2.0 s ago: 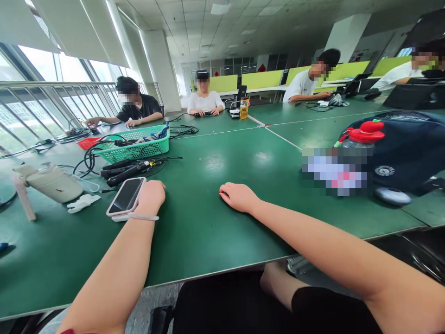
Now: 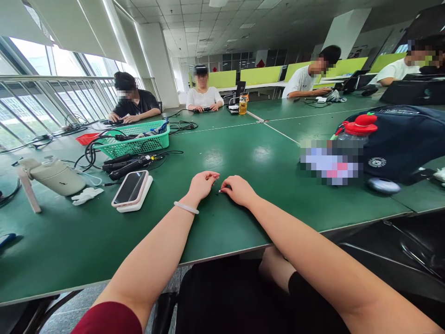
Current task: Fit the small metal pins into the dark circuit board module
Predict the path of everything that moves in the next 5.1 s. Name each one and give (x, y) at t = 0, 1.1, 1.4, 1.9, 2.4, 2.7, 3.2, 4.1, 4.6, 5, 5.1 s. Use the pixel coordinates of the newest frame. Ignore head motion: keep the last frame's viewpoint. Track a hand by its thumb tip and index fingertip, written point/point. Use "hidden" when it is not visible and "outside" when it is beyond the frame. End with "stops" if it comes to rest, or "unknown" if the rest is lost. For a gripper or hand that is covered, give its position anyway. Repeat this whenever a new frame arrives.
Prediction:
small dark circuit board module: hidden (224, 180) (224, 179) (225, 178) (224, 178) (223, 178) (223, 177) (224, 176) (222, 180) (210, 173) (210, 175)
left hand: (218, 177)/(220, 176) (229, 186)/(229, 176) (229, 185)/(229, 175) (228, 186)/(230, 174) (226, 184)/(229, 174) (225, 184)/(228, 175) (224, 183)/(227, 173) (224, 182)/(226, 172) (222, 184)/(223, 164) (214, 177)/(215, 173) (215, 178)/(215, 173)
right hand: (222, 190)/(222, 192) (228, 180)/(228, 179) (227, 178)/(228, 181) (227, 176)/(228, 181) (227, 177)/(227, 182) (226, 178)/(227, 184) (226, 178)/(228, 186) (227, 176)/(227, 180) (226, 180)/(224, 182) (228, 191)/(226, 193) (228, 190)/(226, 193)

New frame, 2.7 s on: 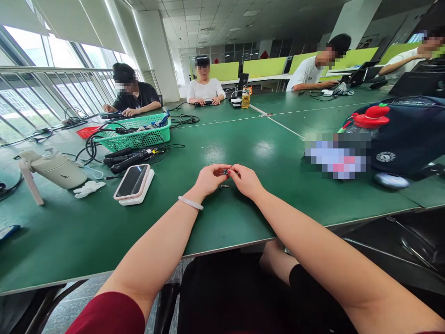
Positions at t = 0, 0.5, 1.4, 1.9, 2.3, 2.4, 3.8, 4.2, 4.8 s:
small dark circuit board module: (226, 172) (226, 170) (226, 170) (224, 173) (212, 167) (212, 168) (224, 176) (222, 175) (218, 175)
left hand: (228, 178)/(231, 169) (226, 176)/(230, 167) (227, 176)/(229, 165) (224, 178)/(226, 157) (216, 171)/(217, 166) (217, 171)/(217, 167) (228, 183)/(224, 177) (227, 182)/(223, 175) (221, 179)/(218, 173)
right hand: (229, 172)/(230, 177) (229, 172)/(230, 180) (230, 170)/(229, 174) (229, 173)/(227, 175) (231, 185)/(228, 187) (230, 184)/(228, 187) (228, 174)/(227, 178) (229, 174)/(226, 177) (227, 181)/(227, 184)

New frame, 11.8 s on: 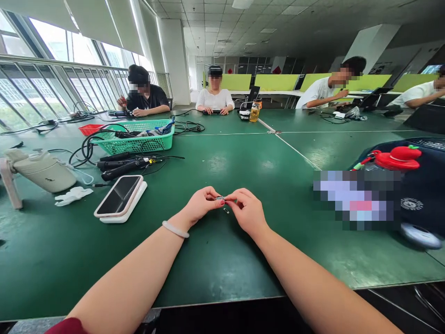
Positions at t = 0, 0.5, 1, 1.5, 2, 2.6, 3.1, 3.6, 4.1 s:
small metal pin: (227, 212) (227, 212) (227, 212) (227, 212) (227, 212) (230, 199) hidden hidden hidden
left hand: (225, 203)/(216, 199) (225, 200)/(218, 194) (227, 204)/(223, 198) (226, 203)/(223, 196) (226, 203)/(222, 197) (227, 205)/(222, 200) (229, 208)/(223, 202) (228, 204)/(222, 199) (229, 197)/(230, 193)
right hand: (227, 200)/(224, 201) (227, 214)/(230, 210) (228, 204)/(229, 208) (228, 200)/(226, 203) (233, 204)/(232, 205) (234, 196)/(233, 200) (230, 200)/(228, 203) (231, 200)/(228, 197) (226, 202)/(229, 201)

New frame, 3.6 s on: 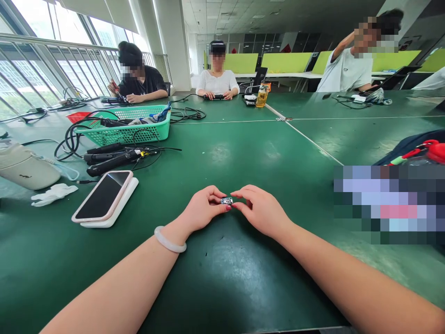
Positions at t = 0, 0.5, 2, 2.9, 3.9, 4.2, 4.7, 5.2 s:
small dark circuit board module: (227, 201) (228, 200) (159, 183) hidden (223, 194) (222, 194) (224, 195) (230, 198)
left hand: (231, 209)/(225, 201) (233, 201)/(235, 195) (161, 184)/(160, 182) (189, 186)/(189, 187) (229, 197)/(229, 193) (228, 196)/(228, 191) (227, 199)/(229, 192) (232, 207)/(232, 193)
right hand: (235, 203)/(231, 199) (229, 205)/(232, 204) (239, 198)/(238, 202) (236, 203)/(235, 206) (228, 213)/(223, 209) (232, 210)/(228, 213) (235, 202)/(230, 204) (235, 197)/(231, 197)

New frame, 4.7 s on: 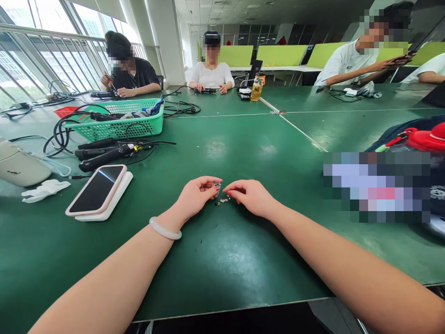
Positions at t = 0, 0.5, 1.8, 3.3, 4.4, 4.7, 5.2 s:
small dark circuit board module: (217, 186) (223, 188) (223, 190) (221, 195) (217, 187) (219, 190) (221, 195)
left hand: (220, 190)/(222, 183) (225, 197)/(225, 184) (224, 197)/(227, 181) (226, 199)/(229, 186) (218, 192)/(220, 185) (222, 197)/(219, 189) (227, 203)/(223, 195)

